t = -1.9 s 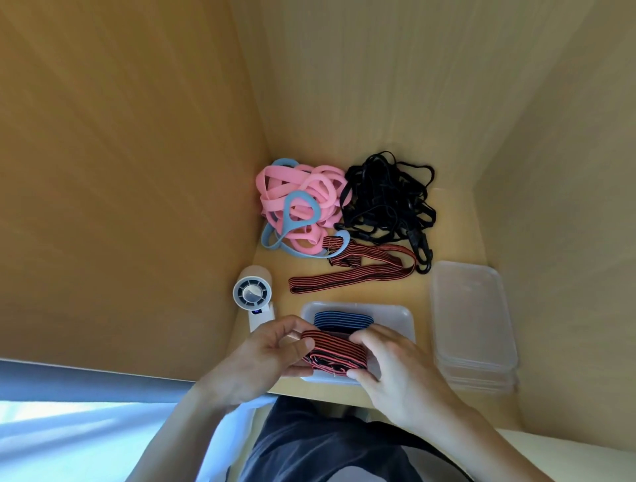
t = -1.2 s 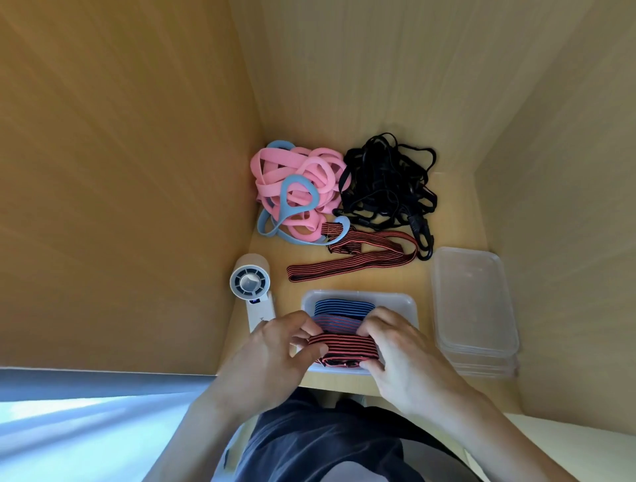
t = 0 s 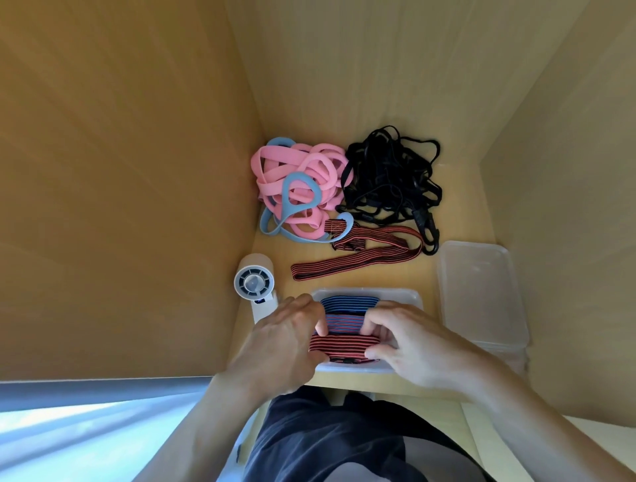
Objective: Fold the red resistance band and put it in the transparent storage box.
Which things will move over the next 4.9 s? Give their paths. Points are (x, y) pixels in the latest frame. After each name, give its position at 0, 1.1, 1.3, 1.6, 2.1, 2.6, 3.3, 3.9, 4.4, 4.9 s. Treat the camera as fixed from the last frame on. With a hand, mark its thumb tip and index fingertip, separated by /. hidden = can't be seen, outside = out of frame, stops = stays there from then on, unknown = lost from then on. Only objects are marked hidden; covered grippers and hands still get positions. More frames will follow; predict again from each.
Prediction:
red striped resistance band: (370, 251) (356, 248) (349, 248) (350, 252) (387, 255) (423, 222) (420, 197) (442, 179) (435, 170) (413, 172)
left hand: (330, 352)/(325, 331) (316, 312)/(317, 315) (316, 310)/(319, 313) (313, 300)/(318, 301) (328, 264)/(332, 269) (391, 222)/(388, 189) (345, 156)/(357, 151) (368, 119)/(370, 94) (392, 154)/(378, 106) (365, 130)/(354, 108)
right hand: (363, 351)/(368, 344) (374, 241)/(376, 233) (360, 234)/(363, 215) (364, 246)/(365, 219) (383, 223)/(373, 220) (405, 176)/(393, 172) (401, 169)/(388, 157) (409, 125)/(412, 137) (408, 117)/(402, 135) (389, 129)/(389, 121)

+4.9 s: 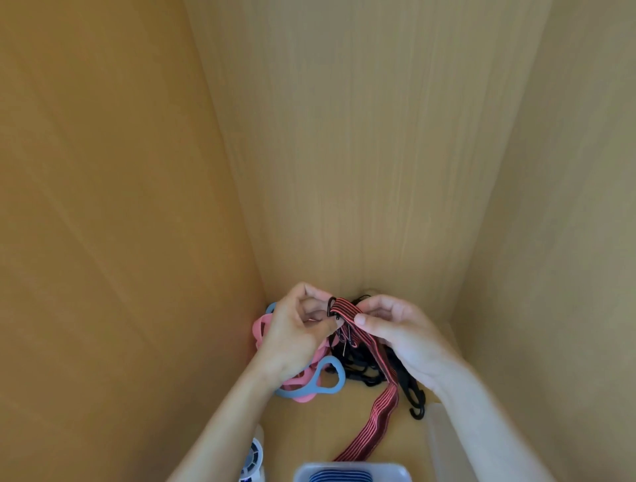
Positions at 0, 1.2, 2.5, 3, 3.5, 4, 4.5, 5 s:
red striped resistance band: (375, 350) (361, 308) (381, 303) (368, 253) (376, 244) (379, 274) (381, 305) (367, 310)
left hand: (335, 320)/(327, 306) (345, 253)/(343, 243) (344, 271)/(361, 246) (363, 211)/(347, 198) (350, 205)/(348, 199) (373, 231)/(380, 218) (383, 267)/(380, 258) (371, 284)/(386, 284)
right hand: (352, 321)/(352, 315) (350, 278)/(338, 288) (370, 276)/(356, 279) (368, 229)/(366, 221) (377, 214)/(371, 222) (374, 235)/(383, 234) (373, 264)/(368, 244) (383, 286)/(384, 261)

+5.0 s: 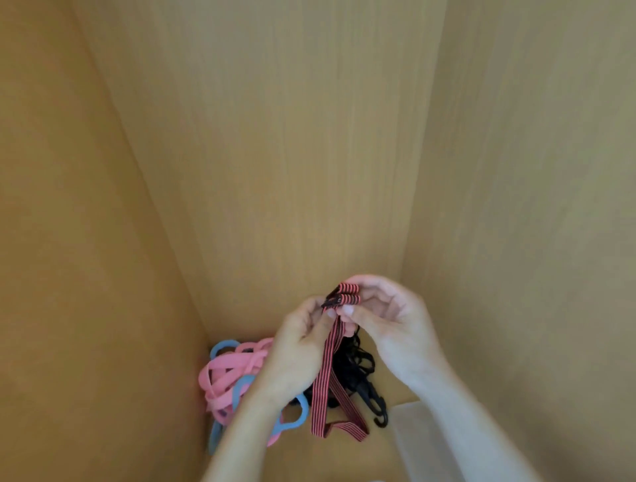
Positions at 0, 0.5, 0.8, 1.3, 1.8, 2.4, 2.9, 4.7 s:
red striped resistance band: (333, 338) (349, 345) (358, 349) (362, 341) (366, 297) (347, 300) (347, 318) (333, 343)
left hand: (331, 310)/(345, 307) (338, 325)/(354, 310) (347, 321)/(361, 308) (351, 315)/(374, 295) (365, 303)/(379, 272) (343, 311)/(347, 285) (349, 315)/(357, 308) (308, 320)/(339, 322)
right hand: (345, 311)/(343, 286) (357, 343)/(357, 328) (352, 363)/(343, 336) (365, 348)/(361, 333) (364, 311)/(370, 291) (347, 310)/(342, 274) (358, 305)/(349, 285) (334, 338)/(326, 303)

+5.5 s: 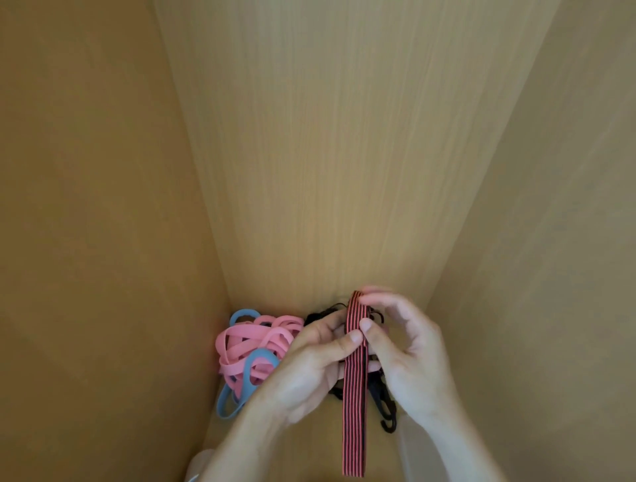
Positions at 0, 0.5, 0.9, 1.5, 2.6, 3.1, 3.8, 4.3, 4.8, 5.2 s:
red striped resistance band: (356, 358) (356, 352) (352, 344) (346, 354) (364, 323) (361, 398) outside outside outside outside
left hand: (367, 332)/(374, 312) (372, 333)/(380, 306) (355, 329)/(366, 319) (345, 308)/(366, 314) (356, 348)/(359, 315) (340, 417)/(349, 400) outside/(349, 476) outside outside outside
right hand: (363, 323)/(360, 302) (368, 318)/(379, 290) (354, 325)/(374, 281) (362, 344)/(345, 308) (356, 334)/(375, 294) (353, 405)/(368, 378) outside outside outside outside

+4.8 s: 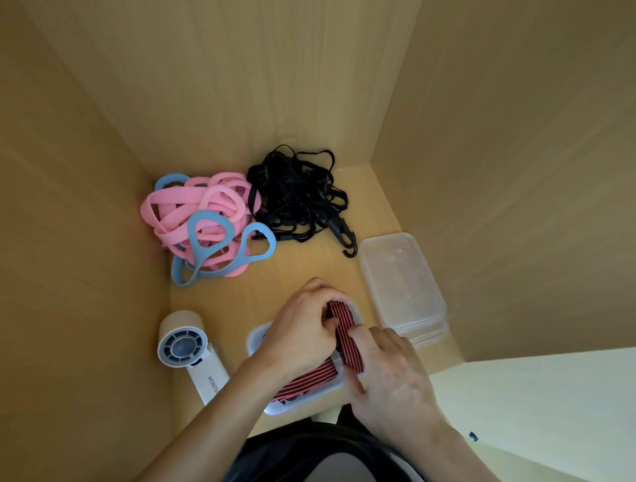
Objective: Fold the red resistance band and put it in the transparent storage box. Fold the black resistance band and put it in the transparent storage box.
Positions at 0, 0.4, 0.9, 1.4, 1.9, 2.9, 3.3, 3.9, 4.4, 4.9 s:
red striped resistance band: (346, 335) (344, 334) (345, 339) (343, 337) (334, 302) stops
transparent storage box: (313, 364) (313, 364) (313, 364) (313, 364) (313, 364) (321, 336) (306, 304) (305, 307) stops
transparent plastic lid: (402, 282) (402, 282) (402, 282) (402, 282) (402, 282) (402, 282) (400, 274) (384, 262) (347, 260) (385, 262)
left hand: (330, 317)/(354, 301) (330, 315)/(345, 300) (328, 319)/(347, 316) (328, 317)/(350, 317) (267, 315)/(282, 307) (325, 389)/(310, 287) (317, 348)/(293, 264) (317, 302)/(281, 243) (327, 259)/(334, 251) (361, 256)/(375, 254)
right hand: (341, 369)/(347, 349) (346, 367)/(346, 342) (339, 354)/(341, 326) (331, 357)/(336, 323) (304, 300)/(314, 290) (366, 273)/(365, 276) (369, 287)/(383, 290) (381, 277)/(389, 284) (384, 263)/(386, 268) (414, 286)/(424, 291)

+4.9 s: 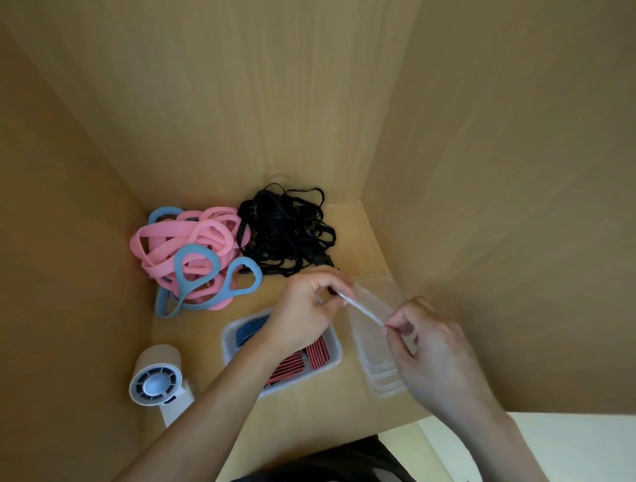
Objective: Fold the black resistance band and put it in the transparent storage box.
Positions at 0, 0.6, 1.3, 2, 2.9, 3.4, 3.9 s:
transparent plastic lid: (362, 307) (388, 313) (288, 352) (281, 348) (282, 343) stops
left hand: (341, 298)/(353, 298) (366, 301)/(368, 304) (225, 328)/(235, 317) (229, 344)/(233, 322) (295, 354)/(262, 302) (297, 354)/(261, 307) (312, 371)/(266, 311)
right hand: (390, 333)/(398, 340) (420, 323)/(420, 325) (331, 310)/(330, 308) (316, 302)/(315, 296) (315, 313)/(296, 292) (295, 322)/(290, 288) (292, 323)/(287, 294)

